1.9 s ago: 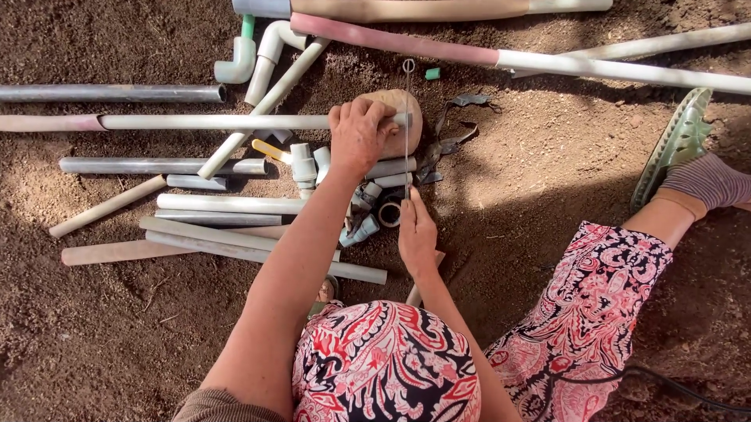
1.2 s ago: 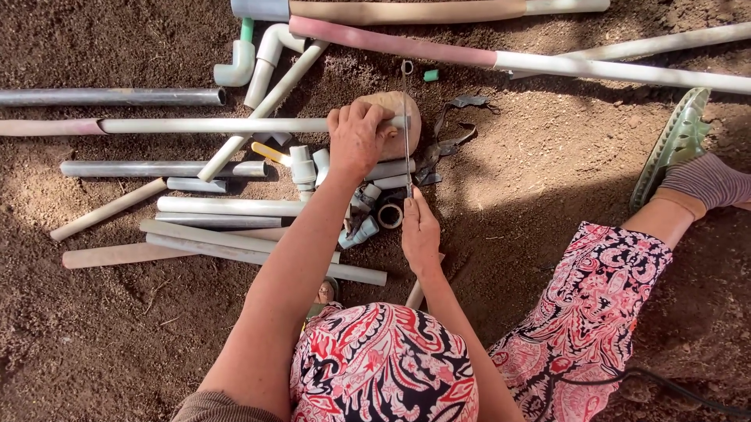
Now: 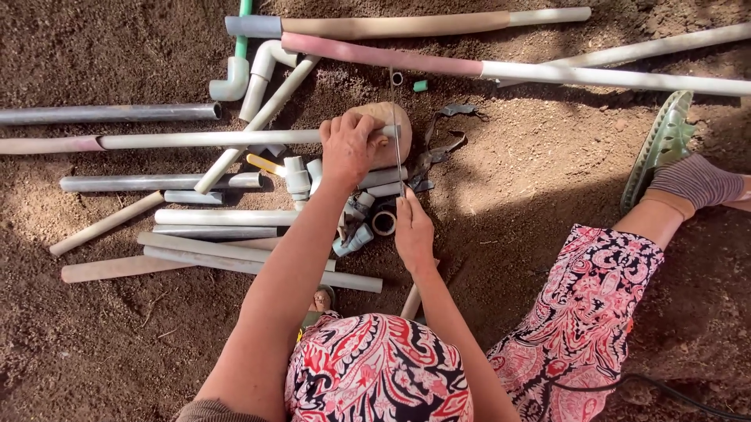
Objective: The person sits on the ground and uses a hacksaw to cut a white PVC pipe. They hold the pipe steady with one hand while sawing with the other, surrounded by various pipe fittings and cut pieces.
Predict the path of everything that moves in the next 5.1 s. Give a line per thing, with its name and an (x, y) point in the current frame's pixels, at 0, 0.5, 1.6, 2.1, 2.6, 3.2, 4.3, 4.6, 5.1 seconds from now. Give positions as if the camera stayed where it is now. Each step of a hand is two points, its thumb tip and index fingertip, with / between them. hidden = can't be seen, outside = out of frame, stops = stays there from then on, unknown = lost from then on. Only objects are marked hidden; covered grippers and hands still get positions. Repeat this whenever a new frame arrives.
thin hacksaw blade: (397, 136) (397, 136) (395, 136) (397, 142) (397, 140) (397, 141) (397, 131) (398, 153) (399, 155)
right hand: (401, 200)/(406, 189) (402, 200)/(408, 188) (401, 201)/(408, 189) (403, 208)/(410, 197) (402, 204)/(408, 192) (401, 208)/(409, 197) (398, 194)/(405, 182) (400, 220)/(408, 207) (401, 223)/(409, 209)

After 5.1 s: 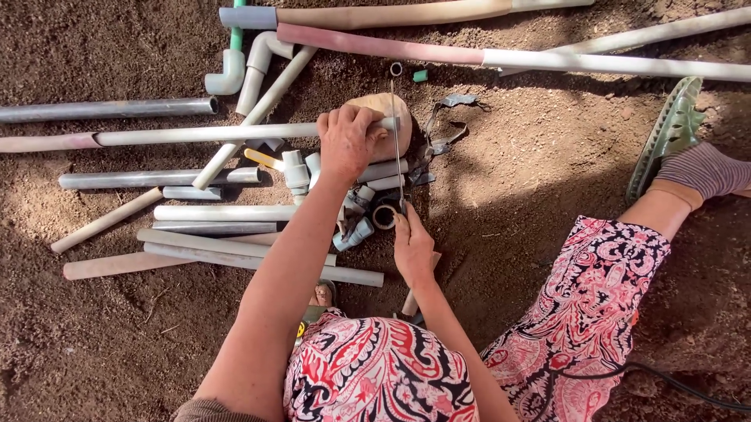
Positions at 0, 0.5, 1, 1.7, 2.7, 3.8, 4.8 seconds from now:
right hand: (401, 217)/(409, 202) (399, 204)/(408, 192) (412, 211)/(408, 202) (404, 219)/(408, 209) (393, 214)/(400, 201) (396, 209)/(402, 201) (392, 203)/(398, 190)

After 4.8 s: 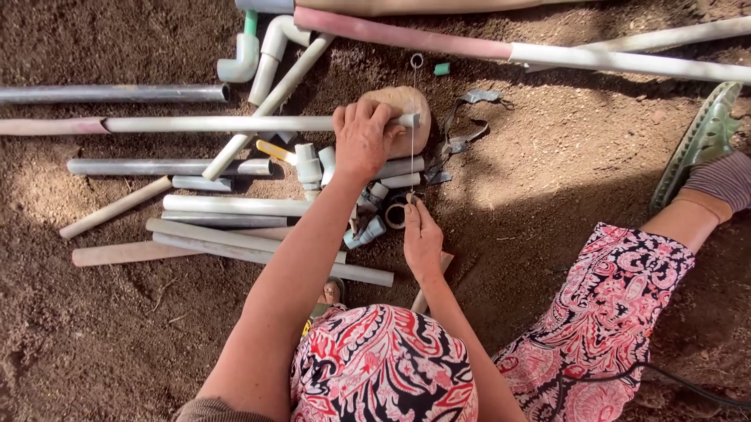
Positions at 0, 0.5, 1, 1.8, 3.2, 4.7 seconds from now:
thin hacksaw blade: (413, 140) (414, 137) (413, 145) (415, 146) (417, 145) (416, 118)
right hand: (409, 207)/(414, 193) (412, 207)/(418, 196) (408, 216)/(413, 202) (409, 214)/(417, 206) (411, 212)/(424, 206) (422, 187)/(424, 170)

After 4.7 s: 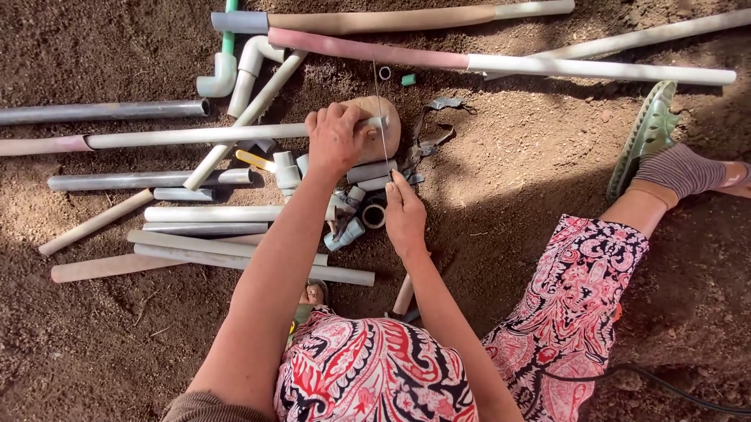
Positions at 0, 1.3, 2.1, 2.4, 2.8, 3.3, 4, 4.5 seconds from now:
thin hacksaw blade: (383, 120) (383, 133) (380, 139) (382, 125) (380, 124) (382, 145) (383, 140) (382, 139)
right hand: (391, 183)/(394, 168) (394, 200)/(396, 183) (379, 208)/(387, 191) (388, 191)/(393, 176) (384, 190)/(391, 176) (384, 215)/(393, 199) (384, 202)/(395, 191) (386, 206)/(395, 192)

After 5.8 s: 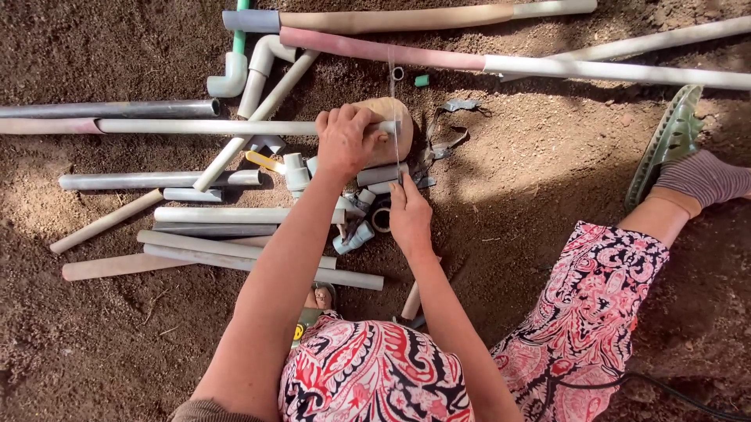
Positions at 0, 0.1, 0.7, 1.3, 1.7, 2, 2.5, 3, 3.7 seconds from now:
thin hacksaw blade: (395, 116) (396, 112) (396, 120) (397, 117) (393, 103) (397, 133) (398, 133) (397, 123) (397, 149)
right hand: (395, 184)/(405, 173) (396, 185)/(406, 171) (396, 183)/(406, 170) (396, 181)/(406, 169) (400, 174)/(409, 161) (399, 199)/(409, 185) (396, 199)/(408, 185) (396, 186)/(407, 172) (390, 215)/(403, 201)

